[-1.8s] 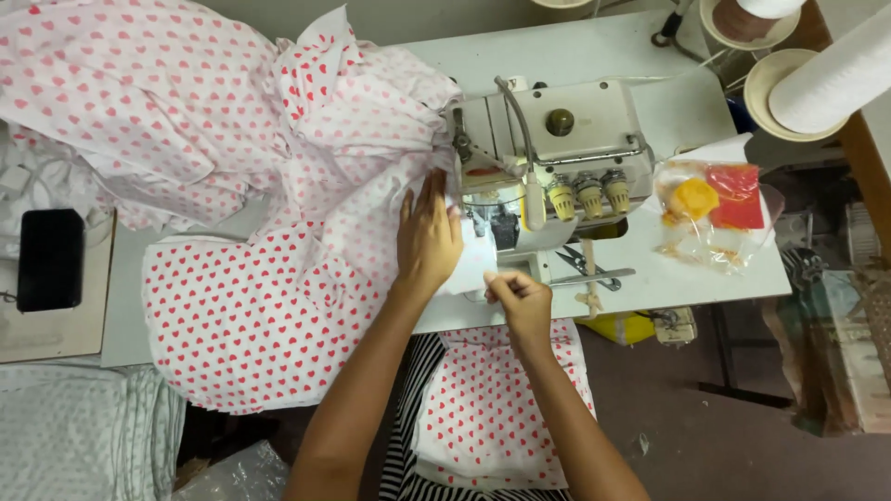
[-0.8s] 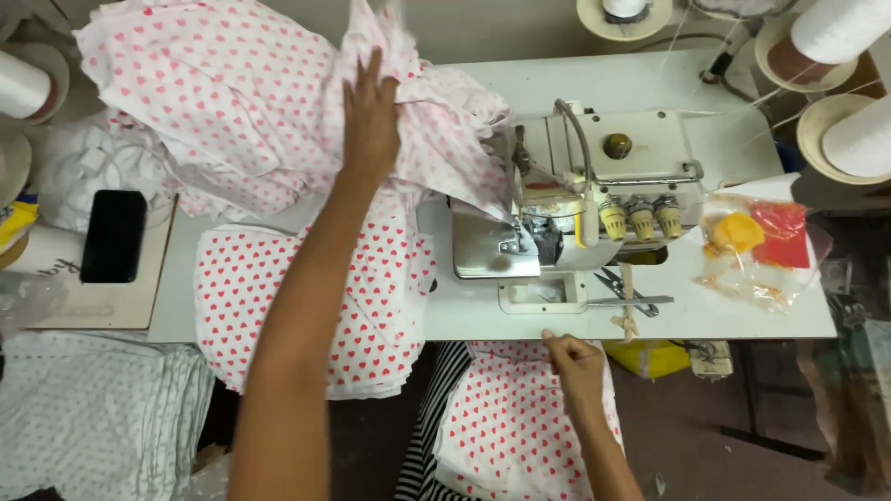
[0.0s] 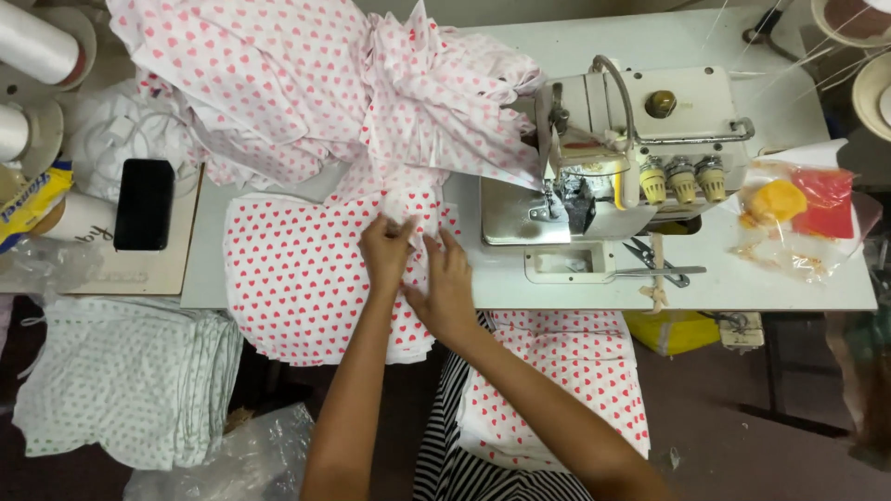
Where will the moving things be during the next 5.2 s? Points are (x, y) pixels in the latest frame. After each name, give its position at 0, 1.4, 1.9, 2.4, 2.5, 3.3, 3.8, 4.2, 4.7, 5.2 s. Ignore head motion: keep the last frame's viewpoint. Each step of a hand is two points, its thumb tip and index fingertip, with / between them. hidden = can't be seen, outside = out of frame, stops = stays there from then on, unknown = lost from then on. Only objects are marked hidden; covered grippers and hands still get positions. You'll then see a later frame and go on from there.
white fabric piece with red hearts: (327, 278) (463, 286) (463, 286) (463, 286) (463, 286) (462, 332) (518, 325) (514, 339) hidden hidden
white fabric piece with red hearts: (557, 383) (547, 396) (554, 390) (528, 442) (527, 394) (510, 326) (550, 392) (526, 365) (517, 296) (541, 294)
left hand: (408, 221)/(400, 223) (465, 407)/(486, 398) (514, 363)/(518, 357) (480, 361)/(485, 352) (504, 283)/(492, 279) (511, 269)/(511, 270) (424, 307)/(423, 299) (427, 324)/(431, 310) (522, 205)/(525, 197) (548, 227)/(552, 206)
right hand: (409, 289)/(426, 242) (590, 368)/(588, 360) (563, 416)/(562, 395) outside (562, 447)/(580, 457) (553, 359)/(554, 352) (642, 377)/(646, 368) (631, 391)/(632, 383) (570, 308)/(587, 281) (580, 277)/(578, 273)

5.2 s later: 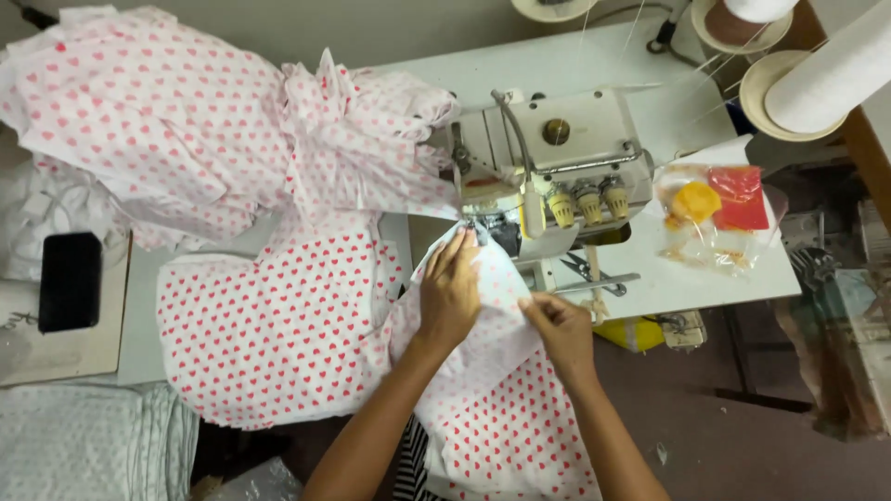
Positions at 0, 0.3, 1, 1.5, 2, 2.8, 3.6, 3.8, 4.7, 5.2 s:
white fabric piece with red hearts: (480, 327) (447, 305) (389, 270) (367, 233) (367, 161) stops
white fabric piece with red hearts: (265, 331) (265, 331) (265, 331) (265, 331) (265, 331) (266, 340) (266, 337) (290, 315) (397, 337) (394, 321)
white fabric piece with red hearts: (518, 438) (518, 438) (518, 438) (518, 438) (518, 438) (518, 438) (518, 438) (518, 438) (518, 438) (503, 420)
left hand: (478, 258)/(479, 237) (429, 229)/(408, 202) (466, 244)/(454, 205) (414, 182)/(405, 149) (336, 166)/(310, 142) (368, 258)/(357, 258) (343, 252)/(340, 249) (241, 309)/(226, 312) (486, 267)/(454, 221) (436, 442)/(440, 444)
right hand: (520, 302)/(518, 298) (488, 294)/(488, 297) (495, 296)/(496, 305) (500, 267)/(511, 293) (560, 342)/(585, 373) (409, 336)/(424, 340) (353, 323)/(360, 268) (325, 349)/(318, 330) (508, 357)/(507, 347) (529, 406)/(520, 393)

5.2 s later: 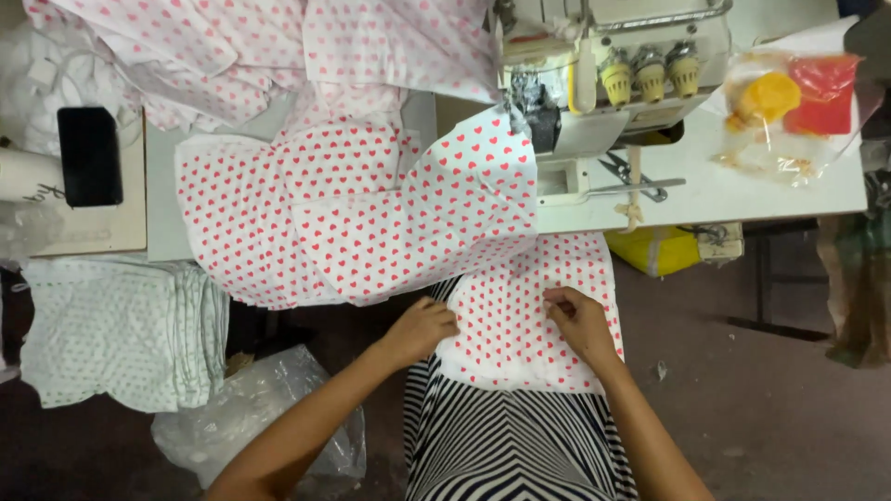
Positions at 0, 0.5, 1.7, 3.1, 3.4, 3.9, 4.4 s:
white fabric piece with red hearts: (522, 317) (537, 312) (494, 207) (415, 290) (485, 200) (525, 220) (486, 165)
left hand: (452, 335)/(456, 337) (458, 318)/(459, 318) (499, 133)/(483, 121) (350, 124)/(357, 123) (483, 106)/(484, 95) (527, 150)/(527, 132) (457, 199)/(428, 168)
right hand: (548, 308)/(540, 296) (499, 363)/(505, 328) (528, 239)/(530, 233) (559, 316)/(586, 293) (534, 222)/(553, 195) (563, 198)/(562, 194) (519, 184)/(516, 187)

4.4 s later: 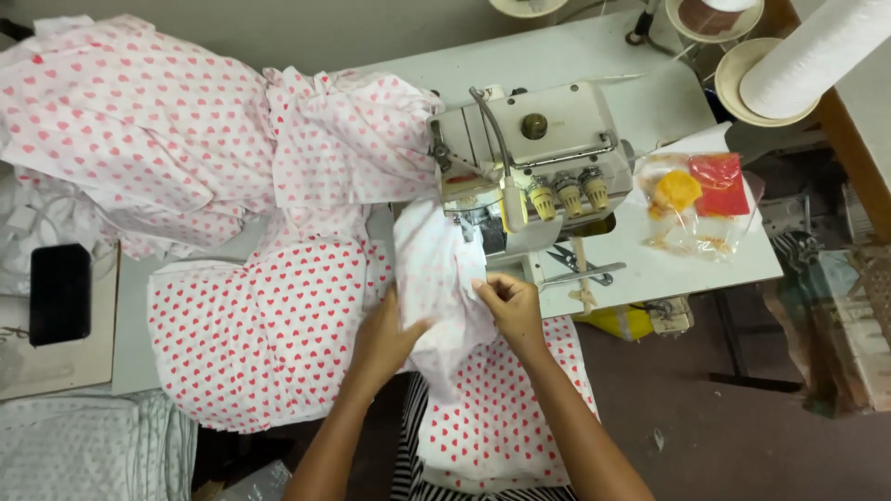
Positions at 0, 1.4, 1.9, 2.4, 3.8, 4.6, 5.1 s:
white fabric piece with red hearts: (439, 285) (396, 254) (357, 152) (349, 156) stops
white fabric piece with red hearts: (258, 334) (258, 334) (258, 334) (269, 331) (385, 325) stops
white fabric piece with red hearts: (494, 415) (494, 415) (494, 415) (494, 415) (505, 405) (537, 453) (422, 373)
left hand: (422, 306)/(393, 279) (350, 243)/(348, 232) (302, 194)/(285, 164) (273, 278)/(280, 272) (416, 442)/(425, 441) (417, 426)/(421, 432) (465, 247)/(448, 248)
right hand: (477, 285)/(475, 288) (539, 325)/(559, 355) (495, 344)/(517, 375) (323, 342)/(342, 280) (532, 396)/(523, 383) outside (491, 356)/(498, 360)

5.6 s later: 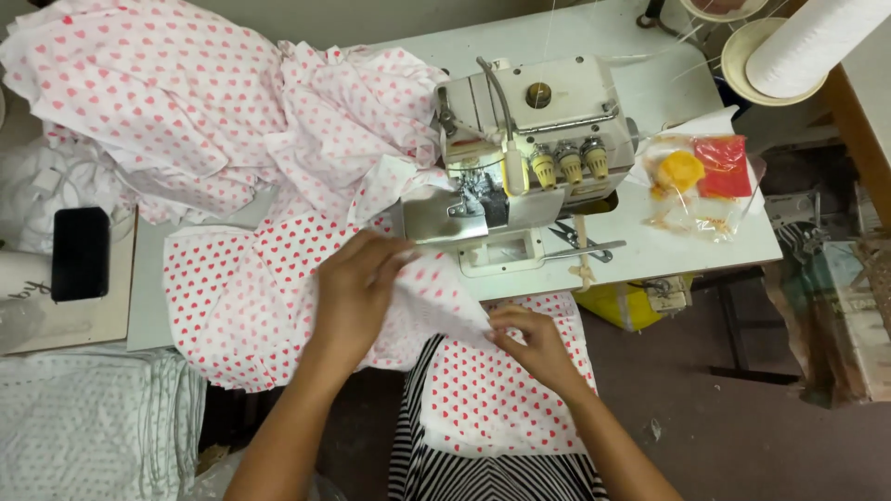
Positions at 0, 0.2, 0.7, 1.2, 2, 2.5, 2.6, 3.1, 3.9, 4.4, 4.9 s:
white fabric piece with red hearts: (403, 299) (410, 303) (434, 316) hidden hidden hidden hidden hidden hidden hidden hidden
white fabric piece with red hearts: (418, 299) (397, 354) (436, 342) (431, 319) (455, 287) (418, 255) (421, 242) (379, 232) (355, 130) (367, 125) (367, 125)
left hand: (408, 253)/(415, 252) (301, 286)/(293, 287) (332, 324)/(335, 315) (379, 196)/(396, 186) (454, 210)/(456, 195) (360, 261)/(350, 226) (382, 246)/(373, 209) (443, 179)/(430, 138) (292, 145)/(284, 125) (343, 171)/(310, 144) (340, 235)/(338, 231)
right hand: (488, 335)/(484, 328) (513, 362)/(510, 350) (542, 353)/(543, 349) (500, 336)/(505, 334) (499, 276)/(497, 277) (479, 258)/(478, 260) (480, 275)/(479, 278) (475, 234)/(477, 250) (517, 287)/(535, 316) (469, 305)/(488, 333) (342, 288)/(345, 247)

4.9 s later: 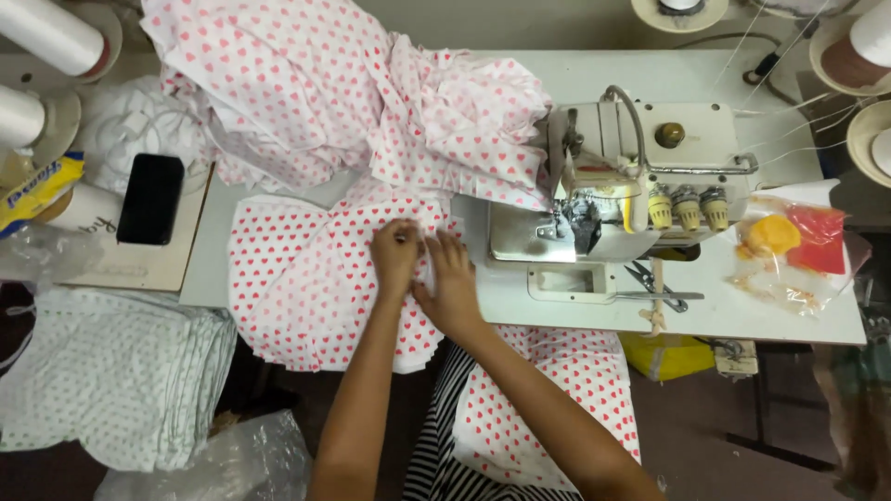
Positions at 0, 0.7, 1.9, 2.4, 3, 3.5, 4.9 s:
white fabric piece with red hearts: (341, 278) (455, 327) (477, 296) (477, 296) hidden hidden hidden
white fabric piece with red hearts: (557, 397) (557, 397) (560, 404) (650, 423) (508, 334) (522, 360) (484, 308)
left hand: (413, 232)/(413, 228) (522, 247)/(531, 240) (492, 391)/(487, 396) (517, 387)/(516, 386) (549, 235)/(540, 229) (469, 313)/(465, 313) (556, 257)/(559, 237)
right hand: (415, 286)/(428, 247) (512, 337)/(530, 361) (508, 452)/(518, 411) (661, 475)/(642, 460) (551, 336)/(557, 336) (581, 390)/(587, 380) (566, 300)/(563, 297)

